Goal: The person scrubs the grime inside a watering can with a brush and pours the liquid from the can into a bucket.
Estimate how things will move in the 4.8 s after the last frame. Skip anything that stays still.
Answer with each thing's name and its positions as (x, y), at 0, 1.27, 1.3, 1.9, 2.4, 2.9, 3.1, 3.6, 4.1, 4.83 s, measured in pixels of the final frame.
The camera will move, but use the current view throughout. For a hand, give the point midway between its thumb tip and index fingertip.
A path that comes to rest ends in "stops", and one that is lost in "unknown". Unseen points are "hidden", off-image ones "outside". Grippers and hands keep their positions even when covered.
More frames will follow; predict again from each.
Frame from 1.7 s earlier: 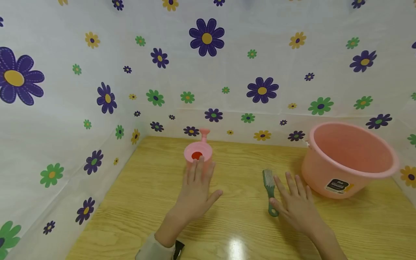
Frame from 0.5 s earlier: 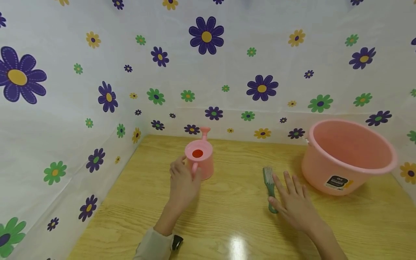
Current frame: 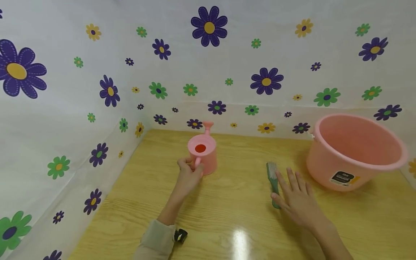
green scrubbing brush: (274, 183) (274, 183) (274, 183) (274, 183) (274, 182) (276, 182) (276, 183) (274, 184) (274, 184) (278, 175)
right hand: (263, 179) (268, 179) (267, 179) (266, 184) (265, 190) (267, 191) (267, 191) (269, 191) (270, 192) (272, 180)

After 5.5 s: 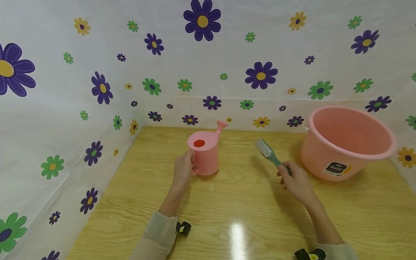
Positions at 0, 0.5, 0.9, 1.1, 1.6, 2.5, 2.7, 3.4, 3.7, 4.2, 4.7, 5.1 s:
small pink watering can: (204, 152) (209, 155) (215, 149) (218, 144) (229, 152) (231, 156) (233, 159) (230, 160) (230, 158) (231, 158) (225, 157) (224, 156)
green scrubbing brush: (274, 159) (275, 152) (276, 149) (273, 146) (274, 150) (260, 155) (258, 154) (254, 156) (251, 152) (247, 152) (238, 151) (238, 149)
left hand: (189, 154) (189, 155) (198, 154) (201, 153) (212, 162) (216, 166) (217, 168) (216, 167) (219, 164) (217, 166) (214, 161) (212, 162)
right hand: (267, 166) (270, 160) (271, 158) (269, 154) (271, 155) (258, 158) (254, 157) (249, 158) (247, 154) (245, 154) (237, 151) (237, 149)

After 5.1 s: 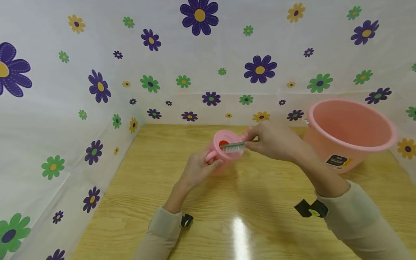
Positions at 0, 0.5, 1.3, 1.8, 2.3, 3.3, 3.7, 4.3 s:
green scrubbing brush: (239, 145) (237, 138) (233, 135) (235, 134) (235, 136) (235, 137) (236, 136) (240, 141)
right hand: (237, 145) (236, 140) (233, 138) (234, 137) (234, 135) (233, 136) (235, 138) (240, 138)

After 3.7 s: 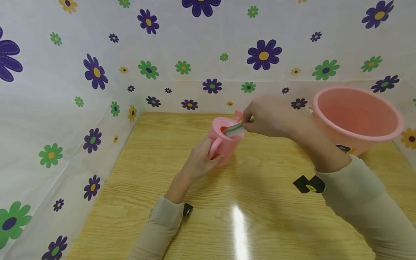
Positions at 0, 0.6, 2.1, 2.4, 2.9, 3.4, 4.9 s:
small pink watering can: (225, 141) (227, 142) (227, 141) (229, 142) (230, 141) (234, 142) (230, 139)
green scrubbing brush: (238, 126) (242, 131) (230, 137) (233, 130) (237, 137) (242, 144) (239, 144)
left hand: (214, 149) (215, 155) (215, 155) (218, 155) stops
right hand: (237, 128) (242, 129) (230, 134) (232, 134) (232, 135) (238, 144) (235, 143)

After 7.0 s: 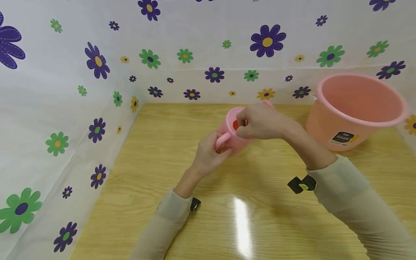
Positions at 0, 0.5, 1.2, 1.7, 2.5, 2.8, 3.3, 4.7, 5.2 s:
small pink watering can: (235, 131) (235, 133) (235, 134) (236, 133) (238, 131) (240, 135) (242, 137) (247, 134) (244, 133)
green scrubbing brush: (244, 123) (242, 127) (239, 121) (243, 125) (249, 133) (253, 139) (256, 140) (265, 136) (262, 133)
left hand: (222, 145) (221, 145) (222, 146) (222, 146) (224, 150) (224, 154) (227, 155) (232, 152) (231, 150)
right hand: (236, 131) (237, 128) (237, 119) (237, 122) (244, 137) (249, 144) (257, 144) (259, 135) (256, 133)

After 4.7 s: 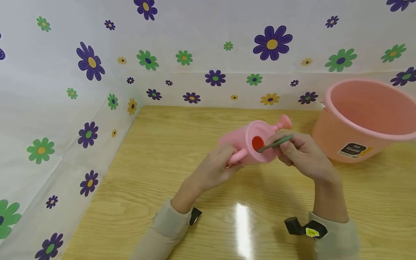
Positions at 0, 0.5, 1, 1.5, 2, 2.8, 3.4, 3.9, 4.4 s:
small pink watering can: (248, 143) (245, 142) (242, 139) (239, 139) (238, 138) (232, 137) (244, 141) stops
green scrubbing brush: (267, 147) (265, 143) (259, 138) (260, 137) (256, 144) (257, 149) (262, 145) (251, 137) (255, 135)
left hand: (232, 161) (231, 160) (229, 158) (229, 157) (227, 155) (222, 155) (229, 160) stops
right hand: (261, 146) (257, 143) (251, 140) (255, 133) (247, 145) (247, 151) (250, 150) (243, 139) (243, 132)

